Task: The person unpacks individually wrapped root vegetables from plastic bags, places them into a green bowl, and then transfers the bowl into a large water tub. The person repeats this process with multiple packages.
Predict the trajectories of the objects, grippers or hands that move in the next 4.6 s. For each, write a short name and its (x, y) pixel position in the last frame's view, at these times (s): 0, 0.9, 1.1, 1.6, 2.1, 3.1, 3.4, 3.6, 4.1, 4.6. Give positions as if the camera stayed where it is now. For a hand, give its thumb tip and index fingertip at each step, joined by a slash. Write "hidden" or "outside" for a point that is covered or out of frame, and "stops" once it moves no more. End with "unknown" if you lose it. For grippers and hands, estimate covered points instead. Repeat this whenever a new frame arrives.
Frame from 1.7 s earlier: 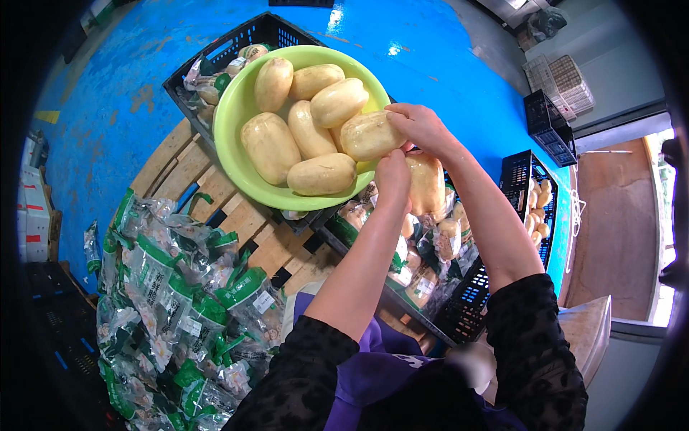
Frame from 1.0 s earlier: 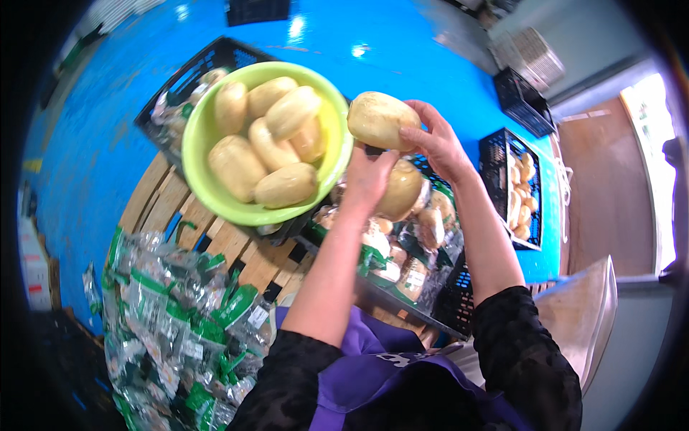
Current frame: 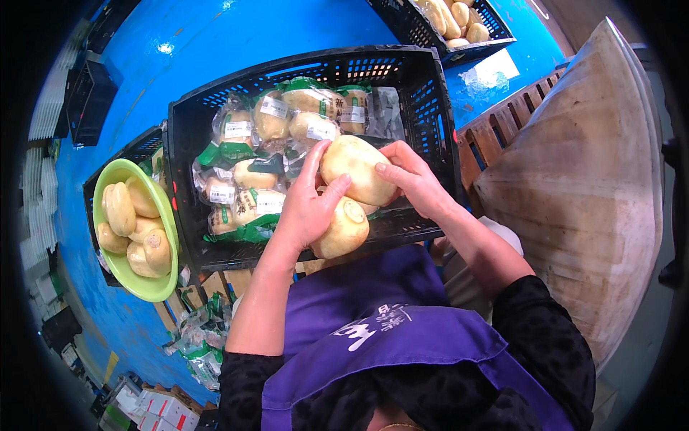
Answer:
short pale lotus root: (358, 170) (375, 152) (376, 151) (374, 149) (358, 152) (493, 25) stops
plump pale lotus root: (340, 227) (330, 198) (332, 181) (330, 169) (305, 163) (324, 167) (359, 153) (354, 157) (342, 167) (348, 185)
left hand: (347, 178)/(329, 143) (299, 144)/(332, 149) (291, 145)/(329, 143) (299, 153)/(313, 133) (265, 147)/(292, 136) (290, 152)/(304, 140) (312, 153)/(326, 145) (308, 151)/(322, 137) (313, 159)/(314, 138) (325, 160)/(332, 155)
right hand: (380, 164)/(376, 160) (405, 166)/(388, 138) (402, 162)/(385, 139) (389, 160)/(376, 140) (381, 173)/(373, 131) (384, 158)/(363, 115) (381, 164)/(359, 137) (389, 144)/(353, 155) (375, 149)/(346, 170) (365, 180)/(357, 165)

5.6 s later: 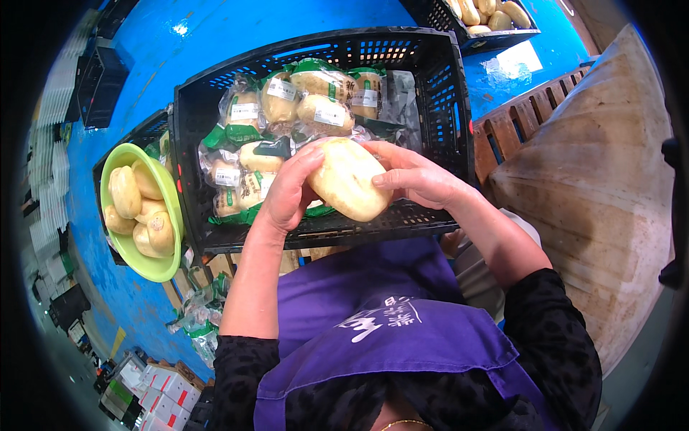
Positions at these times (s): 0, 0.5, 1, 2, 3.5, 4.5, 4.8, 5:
plump pale lotus root: (348, 179) (359, 178) outside hidden hidden hidden hidden hidden
green and clear plastic bag: (359, 188) (359, 188) (359, 188) (349, 149) (334, 155) (349, 170) (344, 186) (342, 181)
long pale lotus root: (360, 188) (360, 188) (360, 188) (340, 161) (338, 151) (347, 187) (349, 196) (356, 193)
left hand: (319, 150)/(339, 141) (322, 147)/(336, 143) (255, 135)/(273, 138) (272, 132)/(275, 131) (319, 163)/(321, 156) (346, 147)/(342, 150) (332, 140)/(325, 147) (299, 129)/(293, 137)
right hand: (375, 178)/(354, 151) (373, 171)/(356, 160) (408, 88)/(402, 93) (430, 113)/(415, 105) (372, 152)/(359, 134) (359, 161)/(365, 164) (350, 177)/(361, 177) (357, 173)/(376, 173)

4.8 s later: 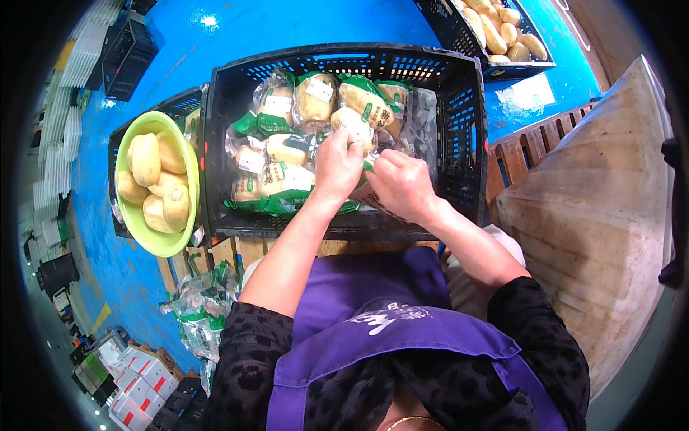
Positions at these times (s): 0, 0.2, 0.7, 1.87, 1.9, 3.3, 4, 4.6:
green and clear plastic bag: (368, 183) (368, 178) (401, 139) (400, 155) (400, 157) (341, 163) (261, 125) (261, 125)
long pale lotus root: (371, 194) (378, 192) (403, 144) (403, 147) (402, 149) (401, 165) (363, 189) (379, 156)
left hand: (361, 141)/(354, 147) (331, 127)/(323, 133) (303, 118)/(304, 119) (381, 200)/(388, 180) (377, 202)/(385, 180) (329, 171)/(338, 141) (340, 158)/(320, 132) (331, 131)/(343, 143)
right hand: (375, 176)/(386, 177) (383, 173)/(400, 175) (456, 111)/(460, 121) (451, 108)/(426, 99) (454, 110)/(427, 100) (411, 161)/(414, 138) (377, 202)/(374, 167) (428, 129)/(398, 138)

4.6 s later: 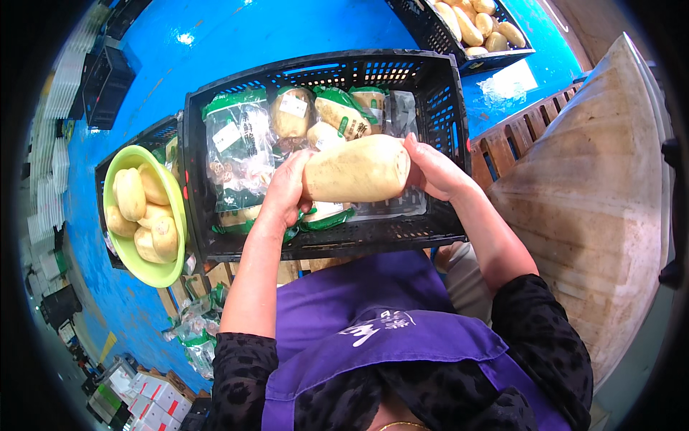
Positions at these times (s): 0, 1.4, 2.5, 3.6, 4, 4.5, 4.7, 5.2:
long pale lotus root: (355, 170) (369, 179) (280, 153) (158, 216) (134, 233) stops
green and clear plastic bag: (368, 106) (368, 106) hidden (373, 110) (392, 117) (359, 181) (360, 181) (367, 197)
thick pale lotus root: (368, 106) (368, 106) hidden (374, 110) (393, 116) (367, 180) (366, 179) (360, 180)
left hand: (306, 149)/(320, 159) (342, 162)/(359, 160) (239, 146)/(293, 135) (191, 161)/(192, 151) (242, 142)/(243, 134) (333, 154)/(330, 150) (327, 160)/(327, 162) (361, 174)/(356, 175)
right hand: (404, 136)/(375, 148) (407, 127)/(382, 122) (387, 145)/(381, 149) (387, 109)/(387, 112) (406, 105)/(406, 104) (383, 165)/(382, 164) (383, 170)/(381, 168) (368, 181)/(370, 178)

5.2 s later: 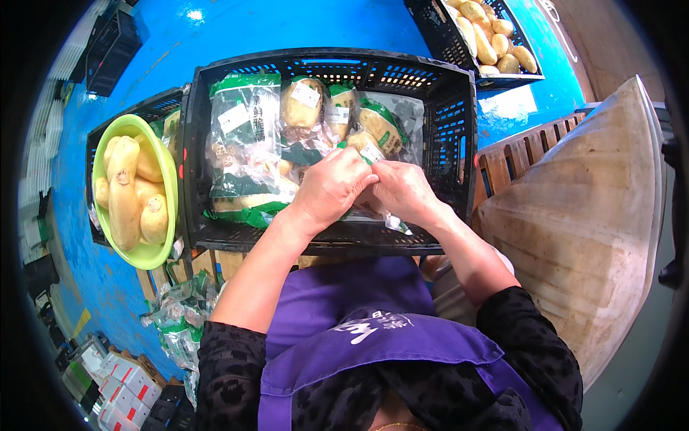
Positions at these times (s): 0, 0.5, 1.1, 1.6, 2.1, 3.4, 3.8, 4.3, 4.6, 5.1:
green and clear plastic bag: (375, 199) (356, 173) (395, 156) (394, 163) (336, 187) (366, 216) stops
thick pale lotus root: (365, 182) (359, 181) (392, 158) (393, 157) (386, 154) (369, 182) (370, 167) (374, 167) (375, 177) (376, 190)
left hand: (374, 176)/(368, 176) (326, 131)/(321, 139) (296, 123)/(296, 118) (391, 208)/(378, 164) (314, 187)/(318, 178) (331, 164)/(355, 169) (332, 172)/(340, 145) (311, 143)/(354, 159) (328, 173)/(347, 150) (361, 195)/(357, 163)
right hand: (376, 183)/(378, 181) (374, 173)/(385, 175) (456, 128)/(436, 123) (440, 139)/(416, 130) (416, 132)/(388, 126) (421, 139)/(393, 125) (425, 146)/(394, 126) (439, 151)/(410, 121) (431, 137)/(397, 133) (428, 145)/(400, 139)

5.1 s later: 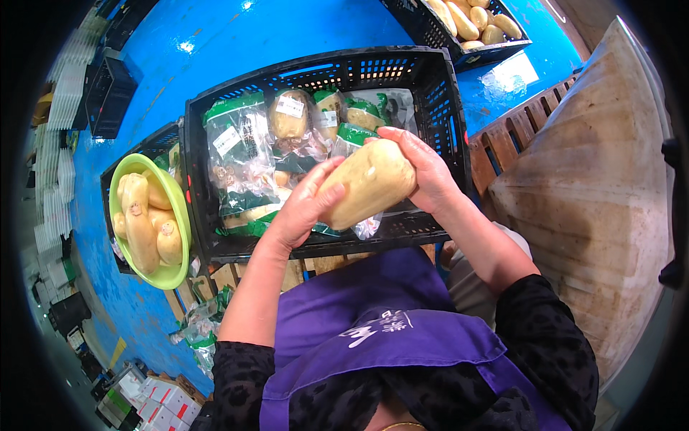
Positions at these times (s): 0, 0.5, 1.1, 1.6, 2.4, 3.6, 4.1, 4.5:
green and clear plastic bag: (353, 145) (353, 145) (353, 145) (353, 145) (353, 145) (353, 145) (353, 145) (358, 173)
thick pale lotus root: (364, 184) (373, 197) (338, 154) (372, 168) (346, 170) (107, 234) (112, 218) (112, 218)
left hand: (345, 191)/(343, 162) (364, 238)/(360, 170) (339, 181)/(340, 151) (288, 155)/(299, 131) (291, 152)/(331, 166) (123, 236)/(104, 236) (158, 168)/(146, 162) (357, 151)/(330, 129)
right hand: (407, 130)/(381, 130) (414, 120)/(391, 112) (367, 172)/(370, 120) (403, 127)/(345, 147) (396, 132)/(364, 137) (370, 161)/(364, 165) (387, 156)/(381, 149) (415, 158)/(413, 143)

